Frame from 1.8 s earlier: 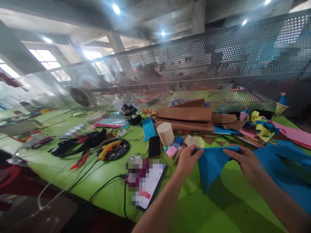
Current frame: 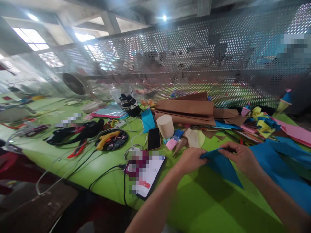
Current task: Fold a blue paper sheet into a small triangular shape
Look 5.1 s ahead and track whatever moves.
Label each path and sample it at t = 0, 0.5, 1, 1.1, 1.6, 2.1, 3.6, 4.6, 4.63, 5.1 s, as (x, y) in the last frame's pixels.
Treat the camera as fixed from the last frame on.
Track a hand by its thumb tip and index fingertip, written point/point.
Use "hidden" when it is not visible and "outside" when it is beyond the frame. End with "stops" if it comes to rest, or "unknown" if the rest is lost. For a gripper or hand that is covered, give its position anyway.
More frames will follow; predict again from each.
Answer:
folded blue paper sheet: (222, 163) (220, 148) (209, 151) (209, 151) (209, 151) (208, 154) (215, 144) (208, 150) (209, 151) (216, 166)
left hand: (207, 160)/(203, 164) (218, 153)/(215, 143) (207, 144)/(203, 150) (207, 144)/(202, 150) (209, 145)/(206, 145) (207, 146)/(207, 143) (204, 140)/(199, 134) (206, 146)/(200, 152) (207, 147)/(201, 153) (212, 158)/(207, 163)
right hand: (218, 149)/(220, 151) (231, 139)/(232, 140) (220, 146)/(222, 149) (219, 147)/(222, 150) (222, 147)/(220, 144) (225, 146)/(222, 143) (226, 145)/(226, 144) (222, 147)/(223, 152) (221, 149)/(222, 153) (218, 154)/(216, 151)

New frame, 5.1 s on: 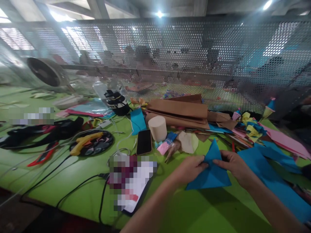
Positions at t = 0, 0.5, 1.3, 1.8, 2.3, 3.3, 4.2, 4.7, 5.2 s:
folded blue paper sheet: (211, 172) (217, 165) (214, 168) (218, 155) (216, 146) (206, 152) (219, 159) (224, 161) (220, 164)
left hand: (207, 164)/(202, 169) (206, 166)/(198, 169) (203, 168)/(196, 170) (199, 155)/(194, 161) (191, 138)/(195, 146) unknown
right hand: (213, 160)/(210, 157) (218, 151)/(219, 154) (229, 143)/(228, 147) (224, 150)/(225, 151) (226, 147)/(229, 149) (217, 151)/(215, 150) (220, 153)/(219, 150) (225, 150)/(225, 152) unknown

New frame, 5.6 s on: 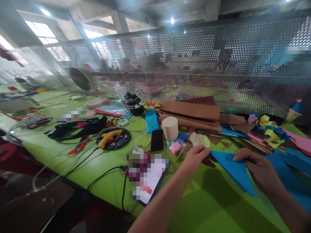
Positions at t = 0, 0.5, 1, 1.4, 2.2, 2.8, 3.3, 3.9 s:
folded blue paper sheet: (234, 168) (229, 160) (225, 160) (221, 152) (223, 152) (220, 150) (223, 154) (221, 155)
left hand: (214, 149)/(211, 155) (211, 145)/(207, 150) (218, 158)/(217, 155) (217, 150)/(214, 157) (225, 159)/(218, 159) (224, 159)/(215, 162) (225, 162)/(214, 163) (221, 162)/(210, 161)
right hand: (239, 160)/(237, 160) (240, 151)/(229, 145) (226, 163)/(224, 160) (229, 160)/(226, 163) (228, 157)/(227, 162) (234, 155)/(232, 154) (241, 154)/(236, 147) (243, 160)/(234, 157)

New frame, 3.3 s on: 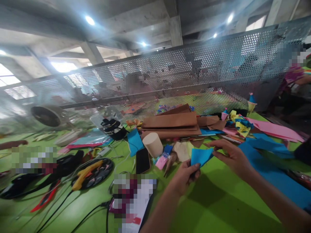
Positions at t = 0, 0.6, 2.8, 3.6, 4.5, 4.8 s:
folded blue paper sheet: (200, 156) (199, 158) (202, 154) (212, 158) (204, 160) (205, 161)
left hand: (202, 164)/(197, 167) (199, 165)/(193, 167) (199, 163)/(198, 167) (195, 157)/(196, 158) (199, 161)/(197, 166) (198, 162)/(200, 159)
right hand: (213, 152)/(208, 146) (217, 156)/(210, 156) (212, 152)/(212, 155) (221, 154)/(221, 152) (204, 160)/(207, 165) (205, 159)/(210, 166)

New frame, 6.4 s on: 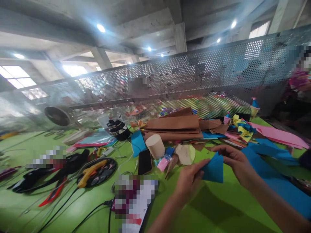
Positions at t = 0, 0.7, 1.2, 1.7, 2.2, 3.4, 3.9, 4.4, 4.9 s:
folded blue paper sheet: (214, 169) (219, 171) (221, 171) (220, 171) (220, 172) (225, 186) (217, 174) (213, 166) (212, 166)
left hand: (204, 170)/(208, 162) (208, 178)/(211, 167) (210, 179)/(212, 175) (210, 178)/(211, 174) (208, 176)/(210, 174) (212, 182)/(214, 184) (206, 174)/(208, 176) (202, 169)/(204, 169) (201, 168)/(205, 163)
right hand: (217, 157)/(213, 151) (221, 157)/(221, 154) (223, 150)/(217, 156) (216, 159)/(220, 161) (217, 157)/(219, 159) (213, 173)/(217, 176) (227, 149)/(230, 154) (218, 153)/(216, 152) (216, 155)/(217, 158)

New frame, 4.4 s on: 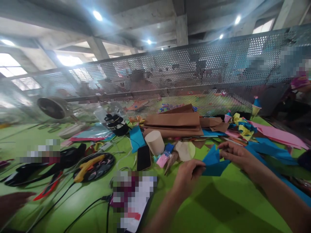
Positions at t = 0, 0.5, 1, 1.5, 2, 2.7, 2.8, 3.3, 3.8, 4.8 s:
folded blue paper sheet: (214, 164) (213, 164) (209, 162) (214, 158) (218, 155) (217, 158) (213, 161) (209, 163) (209, 167) (214, 173)
left hand: (203, 167)/(205, 167) (202, 166)/(206, 161) (198, 162)/(202, 158) (202, 164)/(203, 168) (201, 164)/(200, 170) (203, 164)/(204, 169) (206, 166)/(204, 170) (204, 165)/(202, 173) (202, 163)/(203, 170) (206, 167)/(205, 174)
right hand: (220, 152)/(217, 150) (218, 153)/(219, 156) (211, 158)/(210, 158) (216, 152)/(216, 150) (222, 146)/(223, 145) (216, 151)/(217, 150) (212, 155)/(212, 154) (207, 158)/(205, 157) (207, 160)/(206, 166) (216, 148)/(210, 155)

